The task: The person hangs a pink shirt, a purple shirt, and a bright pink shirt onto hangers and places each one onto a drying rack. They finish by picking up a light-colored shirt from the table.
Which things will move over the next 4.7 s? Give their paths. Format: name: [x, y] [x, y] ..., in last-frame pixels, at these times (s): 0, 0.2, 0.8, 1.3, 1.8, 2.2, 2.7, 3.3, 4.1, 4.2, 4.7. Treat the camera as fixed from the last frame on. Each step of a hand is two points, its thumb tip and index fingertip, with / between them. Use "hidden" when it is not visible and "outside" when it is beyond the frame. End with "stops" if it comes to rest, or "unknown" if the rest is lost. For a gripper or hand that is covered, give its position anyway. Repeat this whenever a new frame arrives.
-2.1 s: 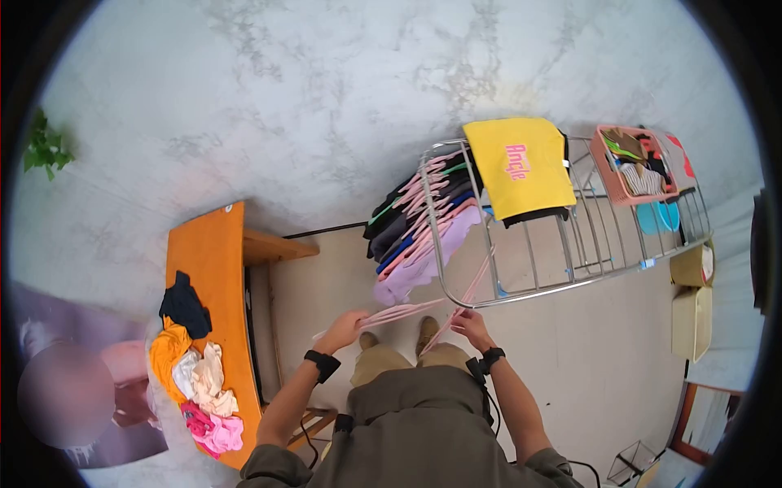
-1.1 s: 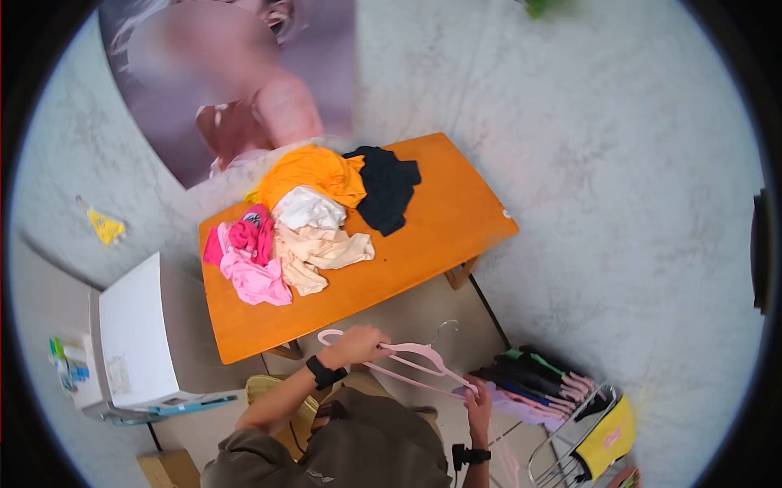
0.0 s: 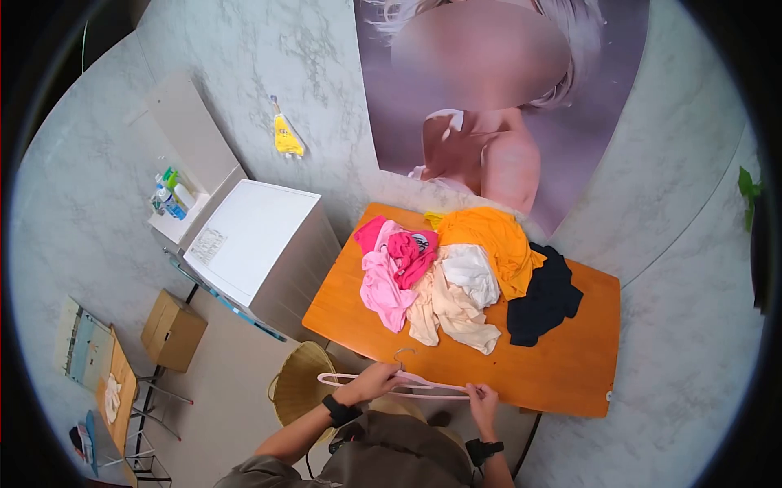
pink plastic hanger: [406, 386] [389, 370] [325, 281] [328, 270] [364, 228] [408, 206] [403, 168] [556, 478] outside outside outside
bright pink shirt: [407, 253] [407, 253] [407, 250] [399, 250] [387, 240] [406, 232] [484, 233] [492, 485] outside outside outside
left hand: [406, 381]/[401, 374] [376, 370]/[369, 370] [313, 312]/[311, 316] [322, 296]/[319, 302] [371, 264]/[366, 243] [412, 242]/[404, 233] [408, 195]/[398, 184] outside/[513, 480] outside outside outside
right hand: [470, 385]/[469, 390] [463, 362]/[469, 356] [395, 282]/[398, 272] [373, 278]/[374, 270] [359, 262]/[372, 237] [389, 237]/[410, 211] [462, 291]/[508, 248] outside outside outside outside

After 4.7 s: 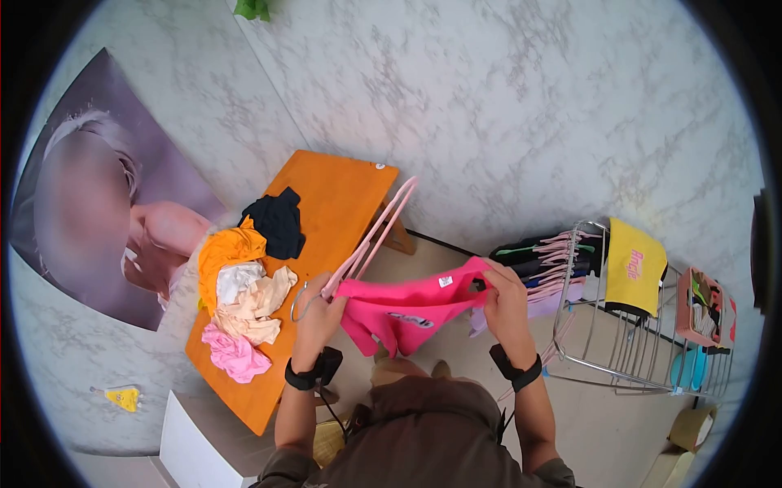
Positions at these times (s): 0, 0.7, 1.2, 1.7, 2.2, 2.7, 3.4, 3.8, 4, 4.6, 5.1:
pink plastic hanger: [362, 254] [351, 271] [352, 221] [436, 270] [439, 271] [416, 297] [416, 315] [423, 317] [420, 311] [420, 312] [429, 317]
bright pink shirt: [409, 309] [420, 313] [426, 321] [436, 310] [456, 296] [427, 322] [430, 332] [421, 340] [413, 336] [424, 323] [428, 333]
left hand: [341, 291]/[336, 288] [329, 297]/[332, 306] [291, 313]/[331, 312] [354, 302]/[374, 310] [382, 280]/[381, 312] [395, 295]/[389, 305] [405, 318]/[405, 318] [428, 318]/[402, 319] [424, 311]/[405, 312] [382, 304]/[387, 307] [380, 327]/[372, 329]
right hand: [494, 291]/[482, 269] [455, 309]/[435, 278] [452, 306]/[439, 271] [480, 294]/[449, 256] [506, 273]/[485, 239] [493, 273]/[482, 262] [495, 289]/[480, 279] [461, 303]/[447, 295] [452, 316]/[434, 306] [470, 309]/[467, 303] [483, 312]/[478, 306]

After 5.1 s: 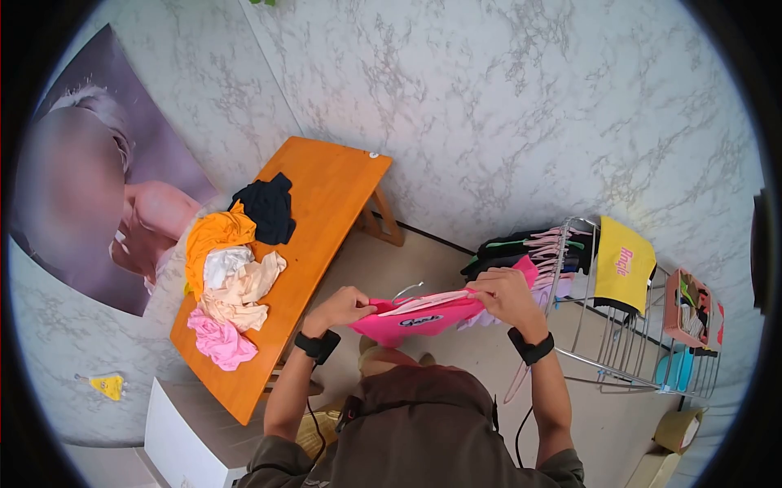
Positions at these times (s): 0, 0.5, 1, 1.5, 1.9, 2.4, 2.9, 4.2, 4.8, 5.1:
pink plastic hanger: [423, 301] [413, 289] [416, 286] [417, 290] [394, 295] [400, 305] [482, 316] [543, 292] [549, 287] [549, 287]
pink plastic hanger: [518, 378] [518, 378] [518, 378] [518, 378] [518, 378] [518, 378] [547, 341] [595, 330] [568, 347] [572, 342]
bright pink shirt: [422, 317] [427, 311] [424, 311] [421, 312] [416, 312] [417, 323] [462, 330] [517, 309] [520, 305] [503, 301]
left hand: [372, 311]/[363, 313] [351, 305]/[353, 289] [372, 313]/[377, 286] [362, 294]/[362, 287] [339, 298]/[339, 293] [351, 306]/[351, 303] [433, 316]/[439, 313] [504, 293]/[510, 289] [505, 289]/[507, 285] [511, 344]/[511, 336]
right hand: [478, 296]/[473, 289] [471, 296]/[468, 288] [466, 294]/[465, 285] [464, 299]/[464, 291] [494, 308]/[487, 294] [497, 334]/[493, 324] [517, 383]/[536, 376] [532, 347]/[528, 350] [529, 350]/[519, 351] [522, 347]/[514, 347]

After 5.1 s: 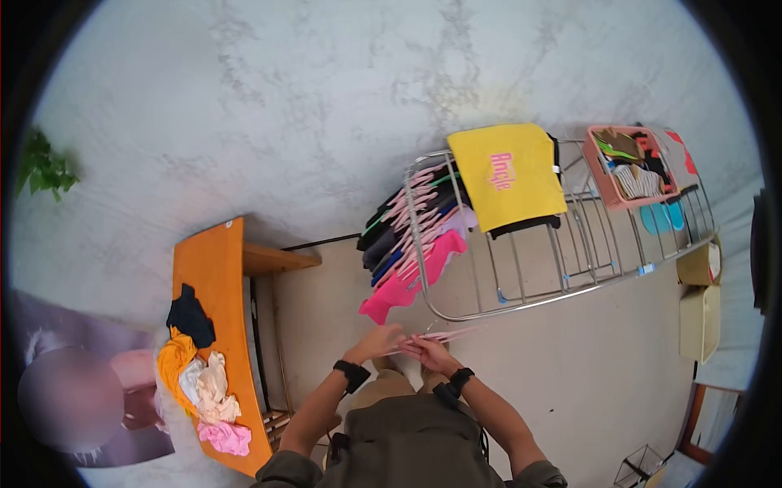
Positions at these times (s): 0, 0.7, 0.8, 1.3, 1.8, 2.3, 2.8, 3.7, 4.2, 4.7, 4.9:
pink plastic hanger: [422, 343] [257, 406] [232, 419] [190, 459] outside outside outside outside [172, 458] [189, 415] [197, 406]
light pink shirt: [225, 437] [225, 437] [225, 437] [225, 437] [225, 440] [220, 444] [237, 421] [211, 440] [203, 441] [233, 418] [253, 405]
left hand: [401, 340]/[401, 329] [286, 398]/[287, 388] [264, 407]/[264, 399] [224, 455]/[222, 455] outside outside outside outside [204, 433]/[204, 439] [243, 415]/[235, 411] [255, 400]/[244, 397]
right hand: [416, 336]/[408, 339] [290, 391]/[287, 393] [269, 403]/[267, 403] [225, 442]/[226, 443] [232, 432]/[220, 430] [216, 430]/[220, 428] [236, 382]/[237, 376] [186, 438]/[186, 437] [197, 446]/[194, 448] [217, 420]/[210, 421] [236, 414]/[225, 413]

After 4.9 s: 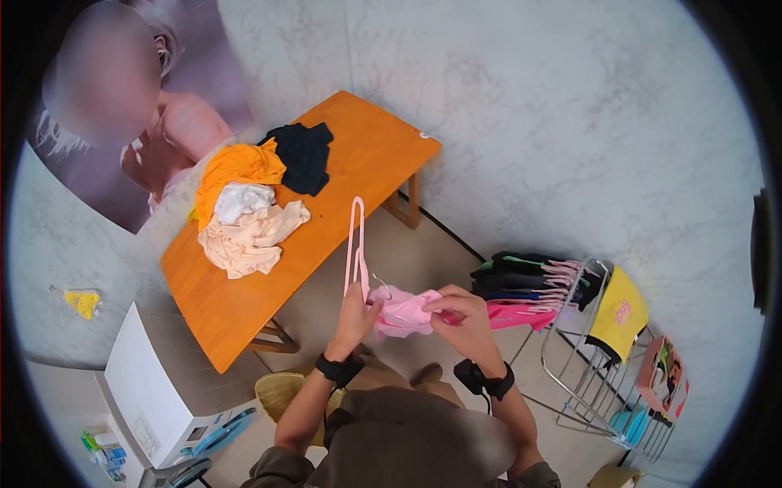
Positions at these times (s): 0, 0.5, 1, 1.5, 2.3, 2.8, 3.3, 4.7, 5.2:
pink plastic hanger: [356, 259] [455, 281] [426, 192] [399, 194] [463, 187] [493, 234] [454, 268] [439, 281] [433, 273]
light pink shirt: [403, 312] [519, 335] [456, 293] [449, 274] [469, 255] [493, 252] [457, 286] [437, 293] [440, 291]
left hand: [378, 303]/[368, 290] [468, 314]/[457, 297] [417, 233]/[413, 231] [387, 235]/[383, 234] [409, 225]/[411, 249] [446, 249]/[442, 269] [442, 272]/[426, 269] [440, 284]/[431, 280] [437, 281]/[436, 275]
right hand: [433, 317]/[424, 307] [526, 312]/[526, 297] [523, 300]/[521, 295] [501, 291]/[505, 270] [498, 273]/[511, 233] [513, 266]/[521, 232] [525, 283]/[530, 262] [488, 311]/[493, 284] [462, 323]/[471, 304]

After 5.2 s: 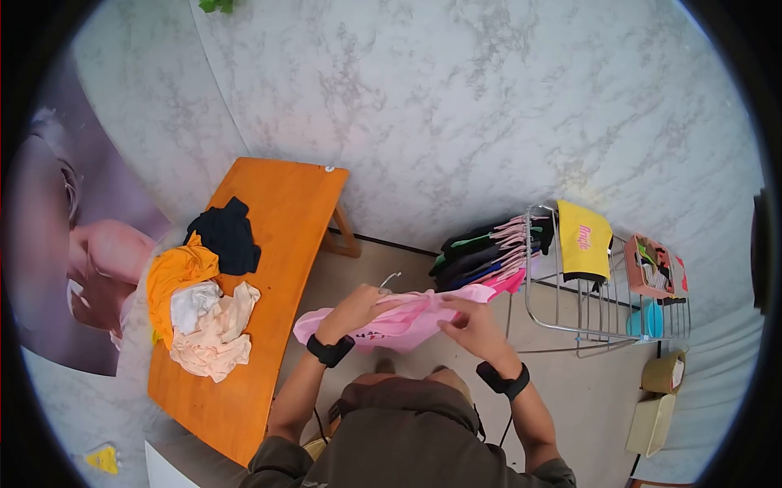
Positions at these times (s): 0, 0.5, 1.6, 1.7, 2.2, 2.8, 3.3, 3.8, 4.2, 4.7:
pink plastic hanger: [391, 300] [382, 296] [411, 303] [414, 305] [418, 310] [420, 310] [413, 303] [382, 282] [364, 268] [372, 276]
light pink shirt: [403, 318] [399, 318] [403, 319] [403, 320] [409, 328] [410, 329] [416, 319] [410, 307] stops
left hand: [398, 305]/[394, 300] [386, 308]/[379, 296] [357, 308]/[354, 302] [360, 311]/[356, 305] [372, 325]/[367, 320] [379, 320]/[375, 316] [382, 312]/[377, 305] [344, 297]/[340, 288] [325, 285]/[321, 280] [332, 292]/[330, 286]
right hand: [439, 332]/[439, 310] [436, 311]/[438, 300] [460, 311]/[461, 299] [462, 311]/[464, 300] [465, 313]/[466, 304] [466, 313]/[465, 304] [463, 309]/[464, 300] [490, 301]/[490, 293] [508, 292]/[508, 292] [505, 302]/[509, 305]

